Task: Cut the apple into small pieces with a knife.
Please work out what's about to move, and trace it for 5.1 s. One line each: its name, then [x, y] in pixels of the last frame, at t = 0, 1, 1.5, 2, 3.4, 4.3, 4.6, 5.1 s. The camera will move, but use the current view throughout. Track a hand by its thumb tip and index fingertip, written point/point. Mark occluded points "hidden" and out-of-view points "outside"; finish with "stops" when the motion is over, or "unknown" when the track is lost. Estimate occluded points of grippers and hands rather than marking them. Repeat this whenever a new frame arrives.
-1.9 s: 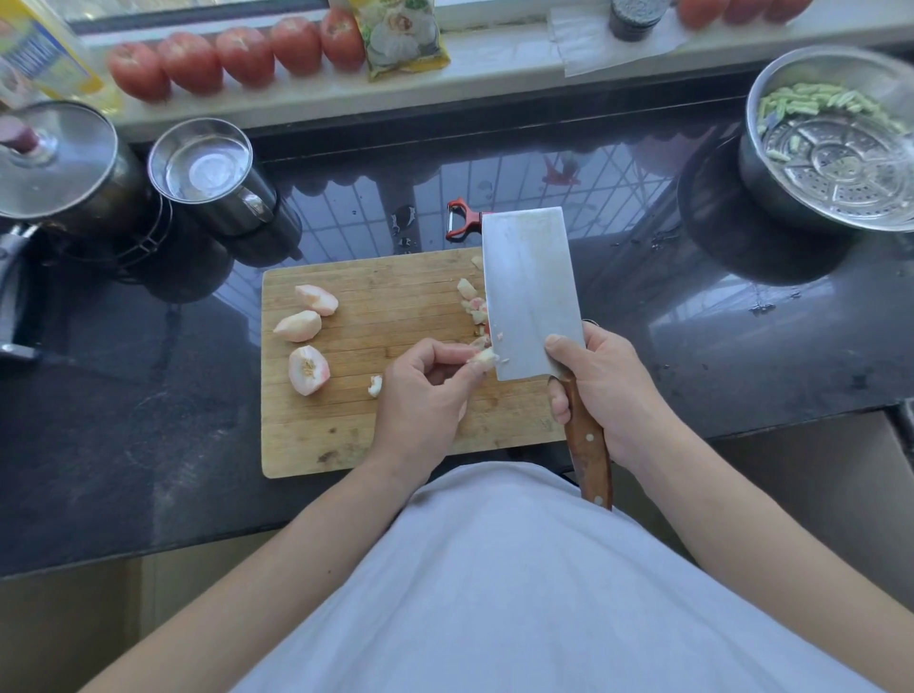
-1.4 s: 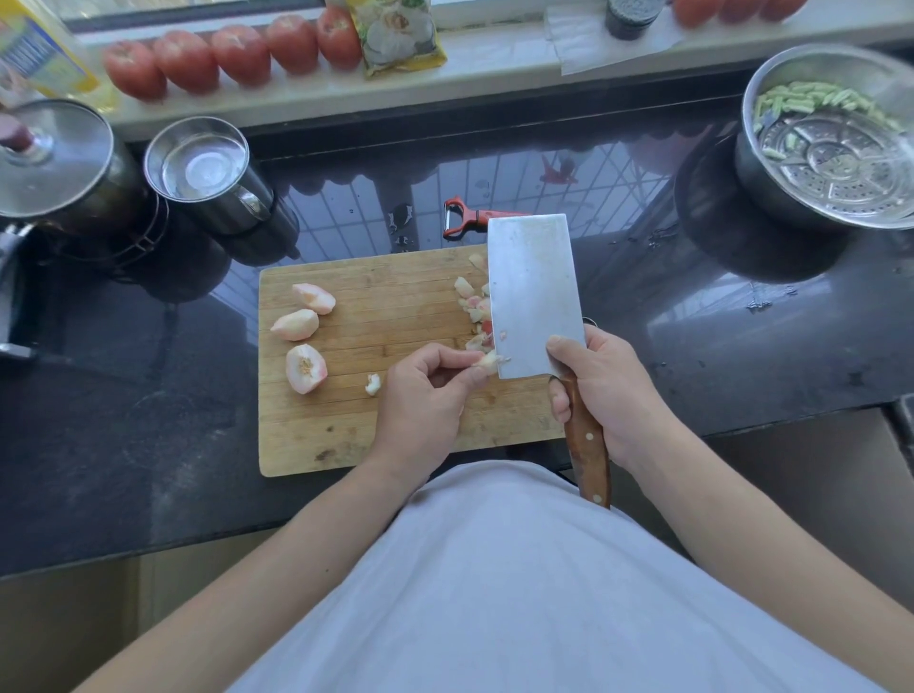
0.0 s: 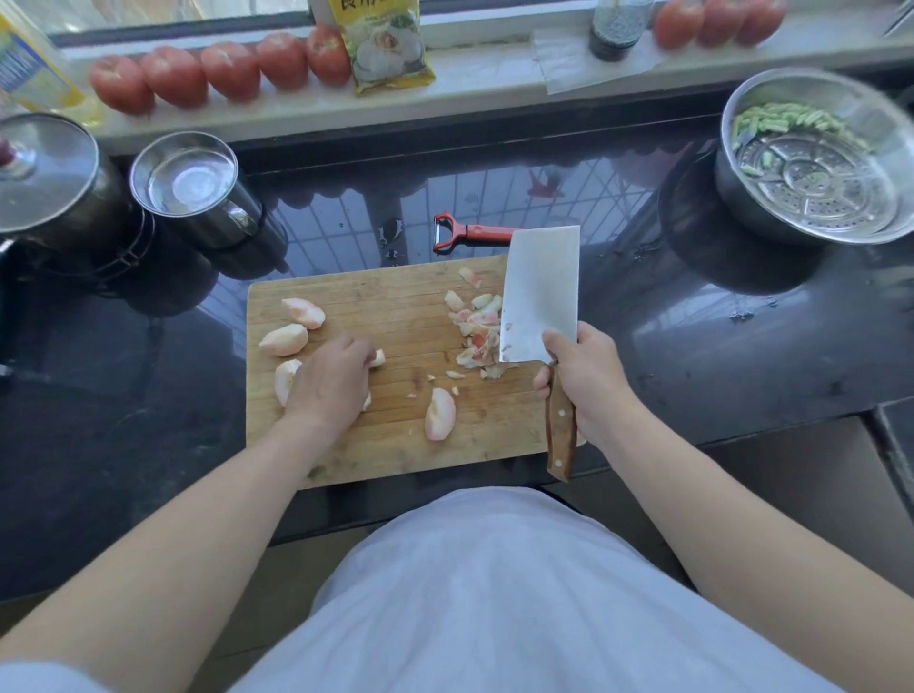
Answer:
steel cleaver with wooden handle: [543, 314] [558, 336] [524, 325] [513, 330] [514, 355] [479, 358] [471, 364] [477, 389]
large peeled apple chunk: [286, 380] [286, 380] [286, 380] [286, 380] [286, 380] [290, 383] [341, 401] [421, 435]
peeled apple wedge: [440, 414] [440, 414] [440, 414] [440, 414] [367, 360] [344, 319] stops
small apple core scrap: [366, 402] hidden hidden [365, 391] hidden [338, 359] stops
left hand: [362, 355]/[367, 359] [475, 319]/[493, 321] [337, 336]/[365, 342] [352, 387]/[354, 398] [353, 350]/[354, 345] [311, 401]/[289, 382] [357, 392]/[340, 386] [406, 441]/[407, 435]
right hand: [551, 336]/[537, 332] [580, 364]/[570, 371] [549, 346]/[550, 364] [541, 354]/[559, 370] [541, 378]/[549, 395] [507, 380]/[524, 398] [506, 394]/[519, 413] [501, 409]/[506, 425]

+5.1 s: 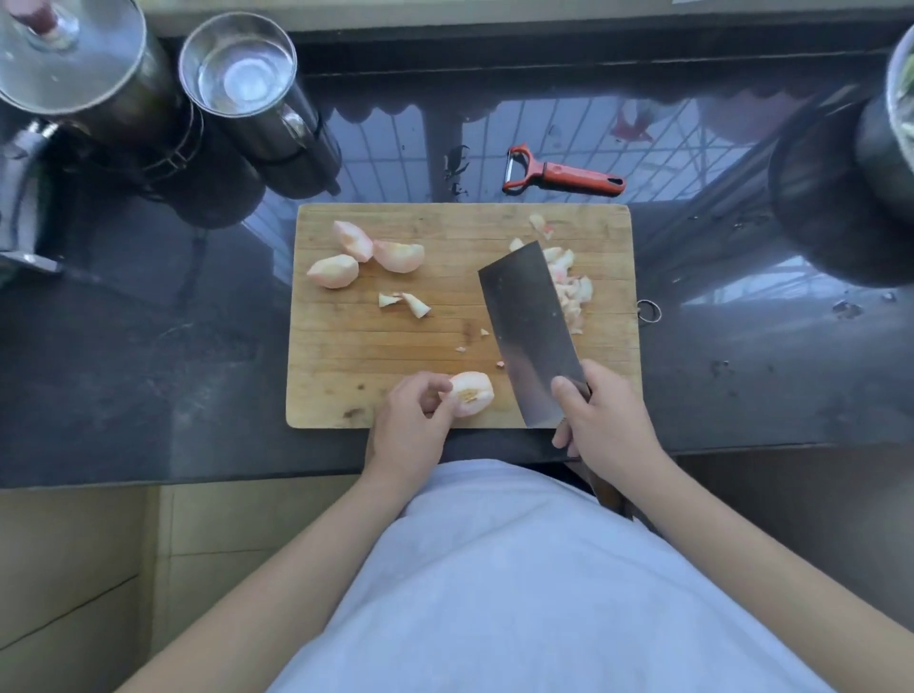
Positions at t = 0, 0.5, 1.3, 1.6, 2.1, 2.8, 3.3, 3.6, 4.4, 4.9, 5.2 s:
steel cleaver with wooden handle: [538, 354] [631, 329] [520, 360] [526, 342] [534, 335] [531, 335] [537, 336] [568, 331] [521, 340] [513, 350] [527, 349]
large peeled apple chunk: [468, 393] [470, 399] [469, 397] [470, 396] [470, 393] [471, 390] [472, 389] [479, 380] [473, 380] [473, 382] [467, 369]
left hand: [451, 397]/[454, 391] [523, 292]/[535, 277] [458, 405]/[456, 388] [463, 402]/[458, 389] [479, 418]/[464, 402] [478, 417]/[461, 400] [475, 407]/[467, 390] [454, 404]/[468, 371] [477, 395]/[462, 388] [473, 395]/[463, 380] [448, 374]/[459, 340]
right hand: [562, 380]/[564, 398] [647, 364]/[663, 390] [541, 391]/[550, 414] [538, 375]/[541, 398] [539, 363]/[533, 376] [533, 366]/[524, 379] [535, 372]/[530, 391] [567, 371]/[566, 392] [537, 370]/[539, 389] [530, 375]/[522, 385] [545, 380]/[542, 395]

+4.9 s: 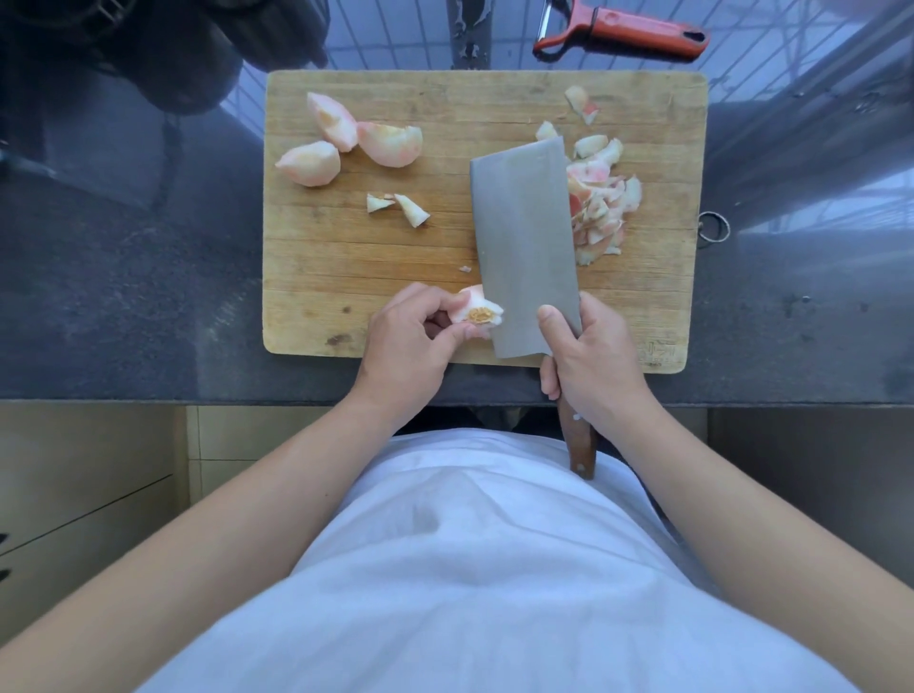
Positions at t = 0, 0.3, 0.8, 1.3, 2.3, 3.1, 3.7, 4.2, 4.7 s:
steel cleaver with wooden handle: [530, 272] [548, 272] [536, 246] [544, 244] [534, 250] [525, 256] [522, 256] [522, 258] [545, 239]
large peeled apple chunk: [477, 310] [470, 294] [474, 287] [481, 283] [477, 284] [476, 285] [477, 287] [480, 291] [505, 289]
left hand: [476, 326]/[466, 307] [447, 299]/[462, 257] [461, 305]/[469, 272] [459, 291]/[462, 274] [461, 292]/[459, 281] [461, 294]/[460, 283] [456, 294]/[460, 279] [457, 300]/[457, 292] [452, 276]/[459, 271]
right hand: [548, 304]/[537, 316] [567, 311]/[561, 330] [568, 286]/[569, 312] [572, 285]/[582, 313] [560, 284]/[560, 306] [543, 278]/[530, 290] [541, 275]/[526, 286] [540, 272]/[524, 284] [574, 264]/[574, 287]

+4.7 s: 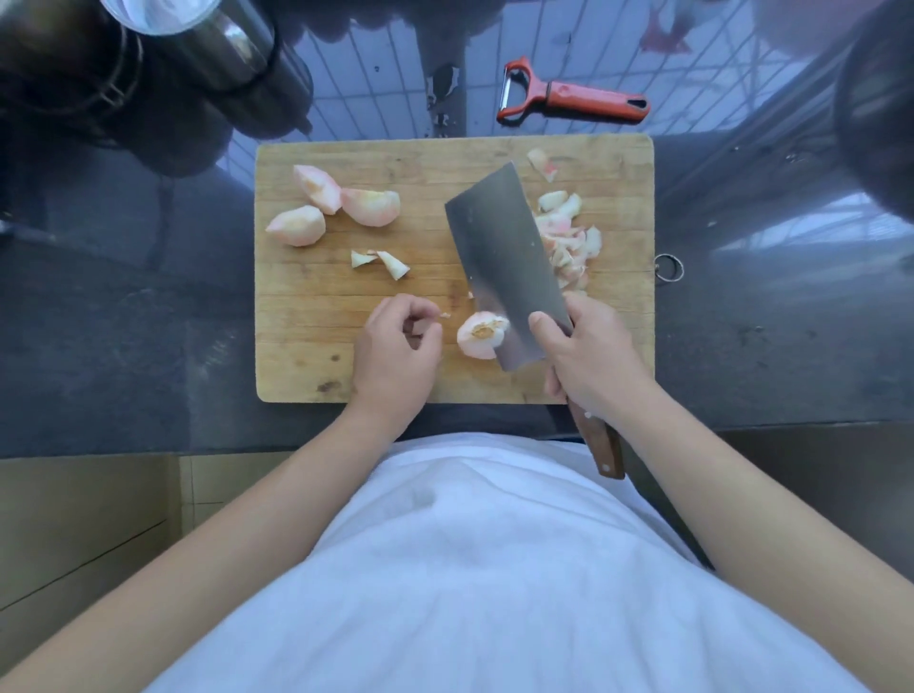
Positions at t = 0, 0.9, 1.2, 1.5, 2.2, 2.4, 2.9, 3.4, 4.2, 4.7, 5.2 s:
steel cleaver with wooden handle: [514, 289] [572, 301] [487, 318] [465, 316] [489, 309] [536, 298] [528, 294] [527, 279] [523, 276] [518, 273] [545, 280]
large peeled apple chunk: [481, 334] [521, 342] [450, 367] [436, 358] [468, 356] [476, 351] [467, 347] stops
left hand: [432, 324]/[438, 319] [341, 267]/[359, 252] [414, 350]/[412, 352] [428, 357]/[422, 359] [464, 348]/[468, 344] [461, 349]/[463, 350] [459, 356]/[462, 338] [463, 349]/[464, 339] [461, 343]/[462, 329] [457, 346]/[446, 343] [466, 332]/[463, 314]
right hand: [542, 310]/[544, 330] [591, 329]/[583, 349] [513, 346]/[512, 364] [485, 341]/[482, 355] [511, 328]/[506, 339] [558, 323]/[550, 337] [532, 335]/[526, 355] [528, 324]/[529, 352] [521, 320]/[523, 347] [519, 317]/[521, 349] [545, 329]/[547, 358]

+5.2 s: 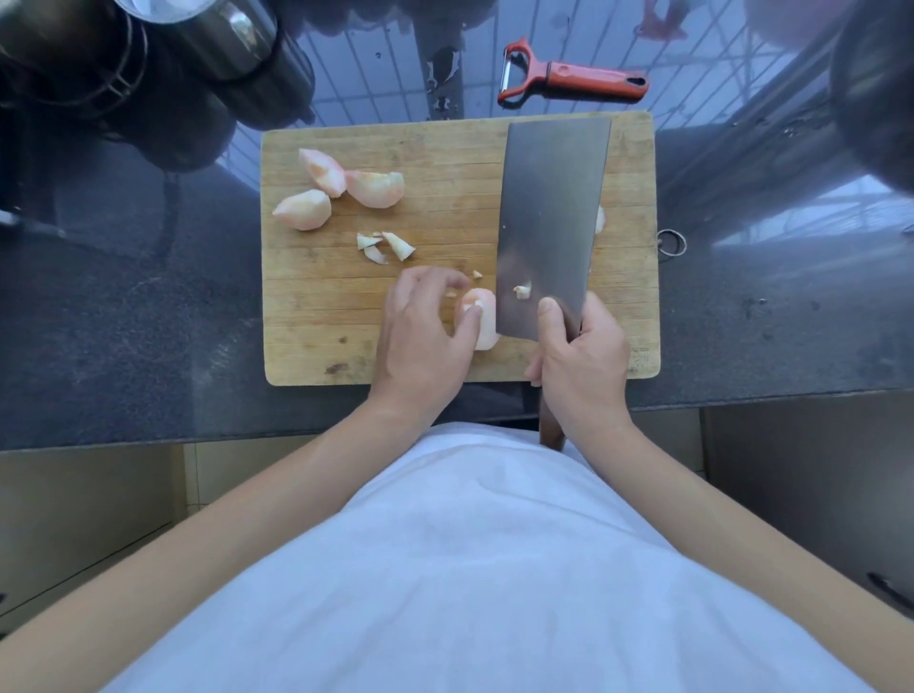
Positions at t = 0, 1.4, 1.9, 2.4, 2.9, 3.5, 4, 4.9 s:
steel cleaver with wooden handle: [550, 253] [552, 265] [510, 268] [507, 274] [594, 253] [664, 246] [532, 298] [513, 270]
cut-out apple core piece: hidden hidden hidden [465, 297] [438, 249] [520, 227] stops
left hand: [473, 307]/[469, 290] [476, 311]/[463, 303] [472, 302]/[465, 299] [457, 298]/[456, 300] [439, 250]/[450, 244] [486, 346]/[499, 303] [313, 277]/[316, 257] [221, 338]/[234, 305]
right hand: [550, 302]/[553, 330] [568, 305]/[578, 334] [532, 310]/[549, 342] [528, 311]/[550, 343] [603, 296]/[614, 328] [669, 289]/[681, 324] [566, 324]/[575, 350] [529, 315]/[538, 344]

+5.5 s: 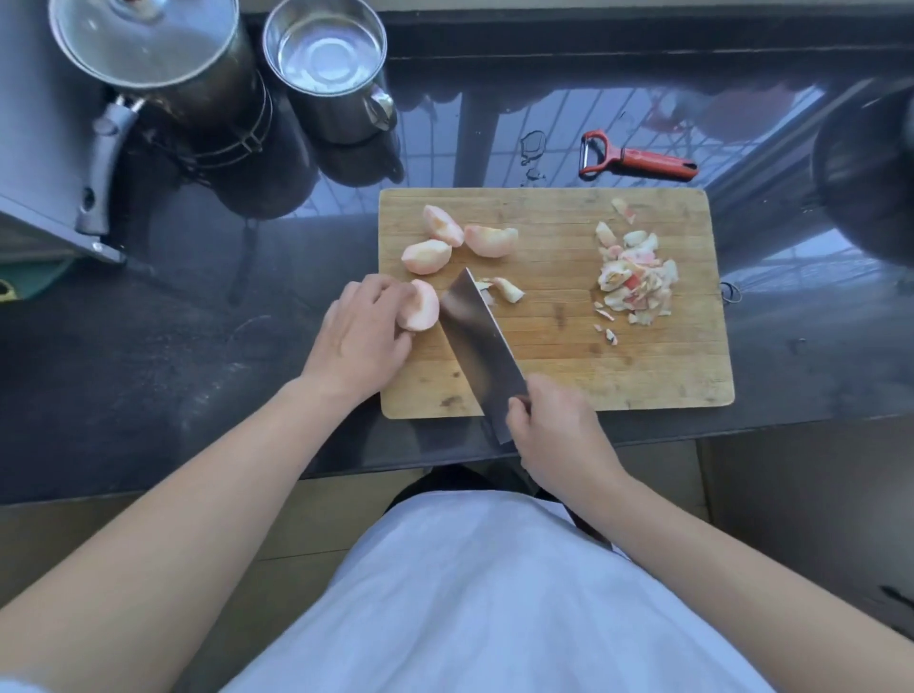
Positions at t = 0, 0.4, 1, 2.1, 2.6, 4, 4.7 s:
steel cleaver with wooden handle: [488, 366] [587, 383] [545, 369] [585, 335] [569, 321] [581, 328] [688, 351]
large peeled apple chunk: [418, 306] [424, 307] [435, 296] [421, 283] stops
small apple core scrap: [483, 286] [483, 286] [483, 286] [483, 286] [475, 306] [474, 300] [494, 302]
left hand: [403, 331]/[406, 292] [425, 316]/[423, 278] [419, 310]/[418, 288] [455, 324]/[464, 325] [454, 324]/[461, 312] [459, 323]/[459, 312] [486, 285]/[503, 278]
right hand: [517, 394]/[526, 414] [615, 436]/[627, 461] [574, 419]/[591, 440] [612, 368]/[625, 391] [596, 357]/[609, 377] [617, 373]/[626, 388] [792, 373]/[751, 341]

